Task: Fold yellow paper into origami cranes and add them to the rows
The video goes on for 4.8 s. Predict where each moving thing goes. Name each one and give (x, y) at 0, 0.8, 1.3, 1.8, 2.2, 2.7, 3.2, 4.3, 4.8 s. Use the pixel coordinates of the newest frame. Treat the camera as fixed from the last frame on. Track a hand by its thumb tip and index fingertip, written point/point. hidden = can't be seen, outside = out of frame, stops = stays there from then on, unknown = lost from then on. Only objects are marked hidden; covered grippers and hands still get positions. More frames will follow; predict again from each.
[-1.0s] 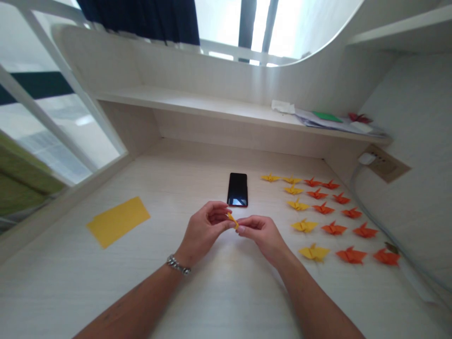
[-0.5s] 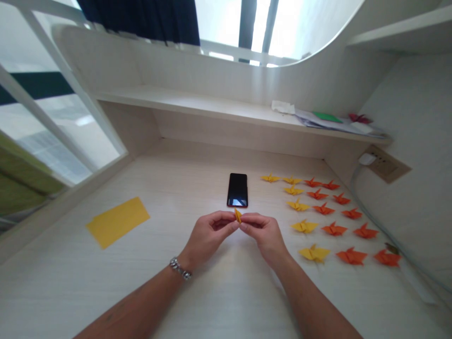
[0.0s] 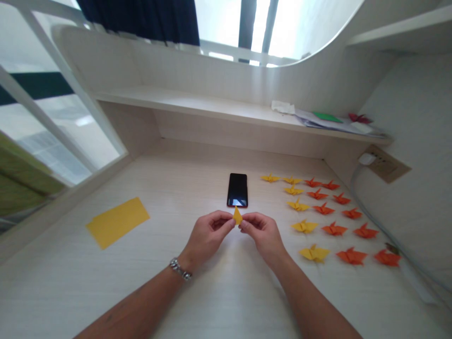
yellow origami crane: (237, 218) (236, 218) (234, 220) (234, 220) (236, 222) (237, 224) (237, 225) (239, 230) (238, 232)
left hand: (236, 223)/(238, 221) (235, 222)/(236, 218) (236, 222)/(234, 220) (237, 223)/(232, 220) (240, 226)/(235, 222) (240, 227)/(236, 222) (241, 227)/(236, 223) (242, 232)/(234, 223) (241, 234)/(234, 225)

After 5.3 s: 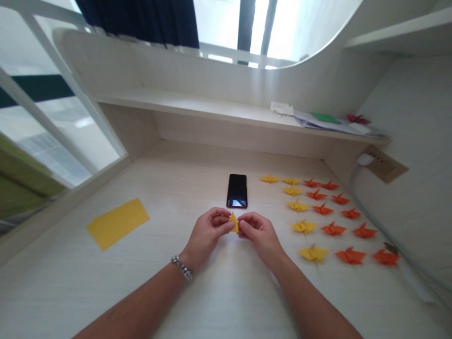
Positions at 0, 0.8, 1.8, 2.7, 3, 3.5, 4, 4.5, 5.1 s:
yellow origami crane: (234, 223) (238, 228) (237, 234) (236, 234) (236, 233) (237, 229) (236, 227) stops
left hand: (236, 224)/(231, 216) (240, 229)/(239, 223) (239, 238)/(240, 226) (239, 238)/(239, 226) (239, 236)/(240, 229) (241, 229)/(241, 228) (240, 227)/(240, 226) stops
right hand: (241, 223)/(239, 221) (242, 226)/(237, 220) (242, 233)/(240, 228) (242, 234)/(240, 232) (242, 231)/(238, 230) (243, 227)/(238, 227) (243, 227)/(238, 229) (244, 227)/(237, 226) (242, 225)/(240, 224)

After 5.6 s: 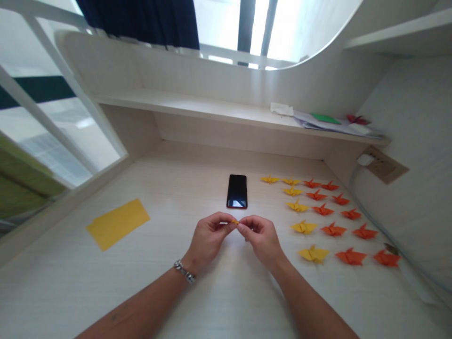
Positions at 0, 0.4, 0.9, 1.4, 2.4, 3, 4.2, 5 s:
right hand: (239, 227)/(238, 226) (240, 225)/(239, 227) (241, 224)/(239, 225) (241, 222)/(240, 224) (246, 218)/(243, 221) (246, 218)/(243, 224) (243, 224)/(240, 224) (246, 224)/(245, 217)

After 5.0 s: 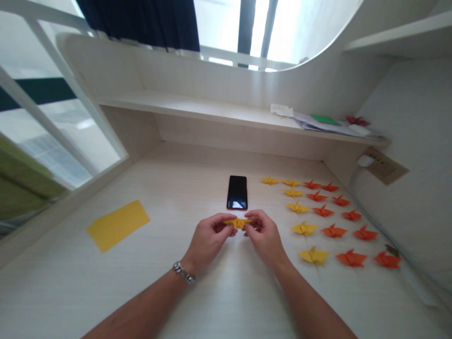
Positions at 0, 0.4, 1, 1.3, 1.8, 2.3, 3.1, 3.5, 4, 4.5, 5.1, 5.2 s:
left hand: (234, 226)/(237, 219) (238, 227)/(237, 223) (239, 229)/(238, 239) (240, 228)/(239, 241) (238, 223)/(237, 234) (236, 221)/(235, 232) (237, 223)/(237, 232) (238, 225)/(236, 234) (237, 223)/(235, 233) (233, 219)/(235, 227) (229, 217)/(232, 225) (228, 217)/(231, 225)
right hand: (246, 225)/(246, 218) (244, 227)/(242, 223) (244, 231)/(245, 240) (241, 229)/(242, 239) (246, 223)/(246, 231) (247, 221)/(245, 231) (244, 224)/(244, 230) (244, 227)/(244, 233) (246, 222)/(241, 229) (249, 220)/(243, 227) stops

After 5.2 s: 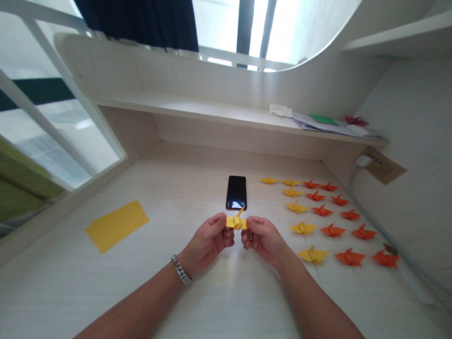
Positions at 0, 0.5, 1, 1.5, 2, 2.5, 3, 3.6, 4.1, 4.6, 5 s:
yellow origami crane: (237, 222) (238, 221) (242, 222) (238, 218) (241, 217) (248, 212) (265, 195) (267, 191) stops
left hand: (227, 217)/(230, 225) (227, 217)/(231, 225) (230, 217)/(232, 231) (225, 215)/(225, 227) (235, 223)/(236, 234) (235, 223)/(231, 240) (246, 240)/(237, 248) (247, 243)/(240, 250) (248, 244)/(241, 250) (247, 244)/(242, 248) (229, 224)/(230, 224)
right hand: (248, 220)/(244, 228) (252, 218)/(248, 225) (255, 217)/(251, 224) (255, 211)/(256, 221) (248, 220)/(247, 222) (255, 214)/(254, 218) (269, 198)/(267, 200) (272, 193)/(270, 193) (272, 193)/(270, 193) (269, 199)/(267, 199) (259, 226)/(254, 229)

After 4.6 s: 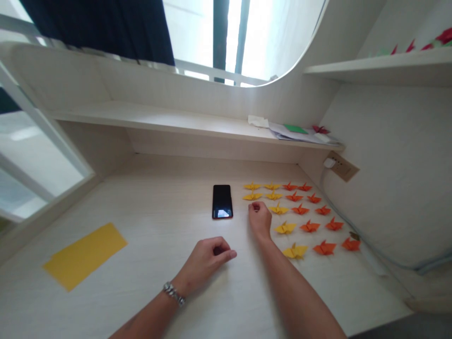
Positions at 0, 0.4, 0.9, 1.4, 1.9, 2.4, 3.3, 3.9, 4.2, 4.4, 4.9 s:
yellow square paper sheet: (88, 254) (88, 254) (89, 255) (81, 259) (91, 253) (218, 254) (225, 261) (224, 262) (226, 261) (227, 260) (225, 243)
left hand: (236, 251)/(232, 257) (218, 235)/(218, 235) (95, 257)/(87, 254) (74, 271)/(76, 270) (77, 271)/(79, 259) (205, 267)/(207, 257) (214, 269)/(217, 268) (200, 260)/(201, 256) (222, 259)/(217, 245) (221, 251)/(220, 240) (217, 236)/(214, 229)
right hand: (253, 206)/(252, 205) (246, 233)/(241, 237) (247, 235)/(243, 242) (244, 236)/(241, 240) (242, 238)/(240, 239) (226, 246)/(225, 250) (236, 256)/(243, 257) (249, 244)/(247, 247) (248, 243)/(245, 244) (249, 241)/(245, 241) (241, 251)/(237, 245)

